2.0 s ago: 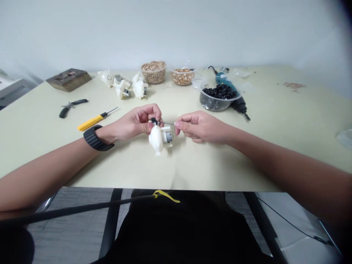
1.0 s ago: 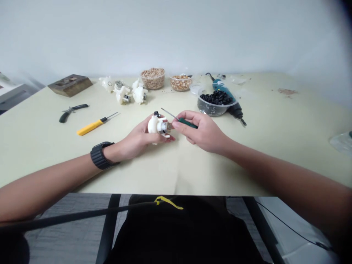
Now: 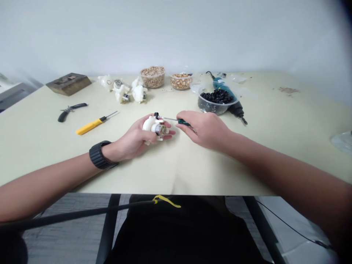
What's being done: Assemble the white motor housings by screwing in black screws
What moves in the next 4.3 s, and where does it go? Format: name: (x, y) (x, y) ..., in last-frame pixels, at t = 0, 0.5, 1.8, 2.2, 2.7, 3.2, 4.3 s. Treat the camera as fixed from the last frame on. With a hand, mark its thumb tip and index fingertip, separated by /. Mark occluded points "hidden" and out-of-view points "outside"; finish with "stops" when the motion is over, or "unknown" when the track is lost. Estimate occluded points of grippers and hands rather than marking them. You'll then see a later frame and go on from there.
white plastic motor housing: (155, 128) (156, 131) (158, 132) (159, 133) (162, 134) (158, 127) (156, 128)
green-handled screwdriver: (179, 121) (178, 126) (178, 125) (178, 128) (179, 129) (186, 125) (180, 122)
left hand: (160, 143)/(163, 126) (155, 144)/(166, 131) (163, 147)/(164, 130) (165, 146)/(165, 130) (166, 147)/(167, 131) (164, 143)/(165, 124) (154, 141)/(164, 128)
right hand: (178, 126)/(177, 122) (180, 127)/(183, 126) (176, 127)/(182, 131) (171, 125)/(182, 136) (176, 130)/(185, 139) (175, 121)/(176, 130) (181, 126)/(180, 125)

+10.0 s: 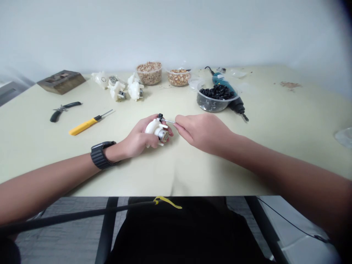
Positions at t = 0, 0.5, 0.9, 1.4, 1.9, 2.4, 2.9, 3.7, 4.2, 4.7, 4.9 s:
white plastic motor housing: (157, 130) (157, 129) (156, 130) (157, 130) (157, 130) (157, 130) (158, 130) (152, 120) (153, 122) stops
green-handled screwdriver: (178, 124) (178, 124) (178, 124) (178, 124) (178, 124) (178, 124) (178, 124) (179, 115) (178, 116) (178, 120) (177, 119)
left hand: (158, 146)/(165, 130) (159, 146)/(166, 130) (158, 146)/(166, 130) (158, 147)/(166, 130) (158, 146)/(167, 130) (159, 146)/(165, 129) (160, 146)/(167, 130) (153, 135)/(158, 116) (153, 136)/(161, 121) stops
right hand: (177, 127)/(181, 131) (176, 127)/(181, 131) (177, 127)/(181, 131) (177, 128)/(181, 131) (177, 127)/(182, 131) (178, 129)/(182, 132) (181, 125)/(183, 130) (178, 120)/(180, 120) (179, 121)/(180, 121) stops

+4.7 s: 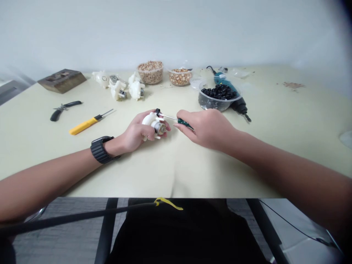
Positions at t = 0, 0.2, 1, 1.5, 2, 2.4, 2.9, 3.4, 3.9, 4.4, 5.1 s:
white plastic motor housing: (155, 124) (155, 124) (156, 126) (158, 128) (155, 126) (154, 126) (154, 126) (157, 130) stops
green-handled screwdriver: (179, 120) (178, 119) (176, 122) (180, 122) (182, 111) (181, 118) (180, 121) (177, 123) (178, 124) (177, 124) (183, 121)
left hand: (154, 138)/(162, 123) (155, 138)/(162, 123) (161, 142)/(162, 126) (164, 143)/(162, 127) (154, 140)/(164, 123) (151, 139)/(163, 124) (151, 138)/(162, 124) (157, 144)/(164, 129) (162, 144)/(165, 129) (163, 144)/(167, 129) (160, 144)/(166, 126)
right hand: (177, 125)/(181, 122) (176, 124)/(180, 124) (174, 123)/(177, 127) (173, 121)/(183, 134) (178, 115)/(179, 121) (181, 123)/(180, 125) (179, 126)/(178, 127) (181, 125)/(182, 129) (177, 125)/(183, 131) (172, 125)/(182, 133) (176, 126)/(185, 133)

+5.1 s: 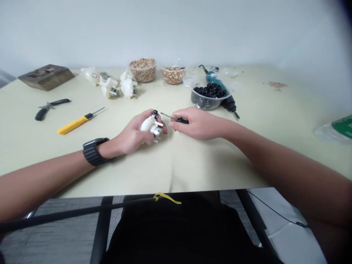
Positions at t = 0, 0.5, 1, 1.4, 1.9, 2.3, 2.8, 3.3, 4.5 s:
left hand: (153, 141)/(159, 124) (148, 134)/(156, 120) (147, 134)/(156, 123) (150, 140)/(158, 125) (152, 145)/(159, 128) (144, 135)/(153, 121) stops
right hand: (169, 124)/(178, 130) (173, 120)/(172, 121) (171, 121)/(173, 124) (172, 121)/(175, 124) (169, 123)/(181, 131) (172, 120)/(171, 121) (171, 122)/(170, 123) (172, 124)/(170, 123) (172, 126)/(173, 124)

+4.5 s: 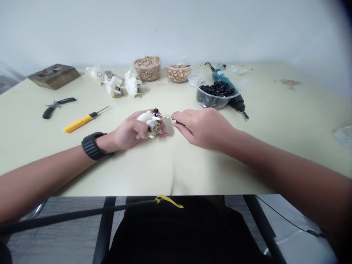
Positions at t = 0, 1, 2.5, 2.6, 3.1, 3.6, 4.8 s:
white plastic motor housing: (150, 123) (150, 124) (153, 126) (155, 125) (153, 126) (156, 128) (156, 126)
left hand: (148, 137)/(160, 123) (149, 136)/(161, 124) (153, 138)/(163, 126) (154, 140)/(162, 126) (154, 140)/(160, 125) (159, 142)/(163, 126) (158, 140)/(162, 127)
right hand: (177, 125)/(177, 124) (179, 123)/(178, 122) (181, 119)/(181, 124) (181, 120)/(181, 124) (175, 121)/(180, 127) (171, 122)/(180, 131) (175, 123)/(178, 125)

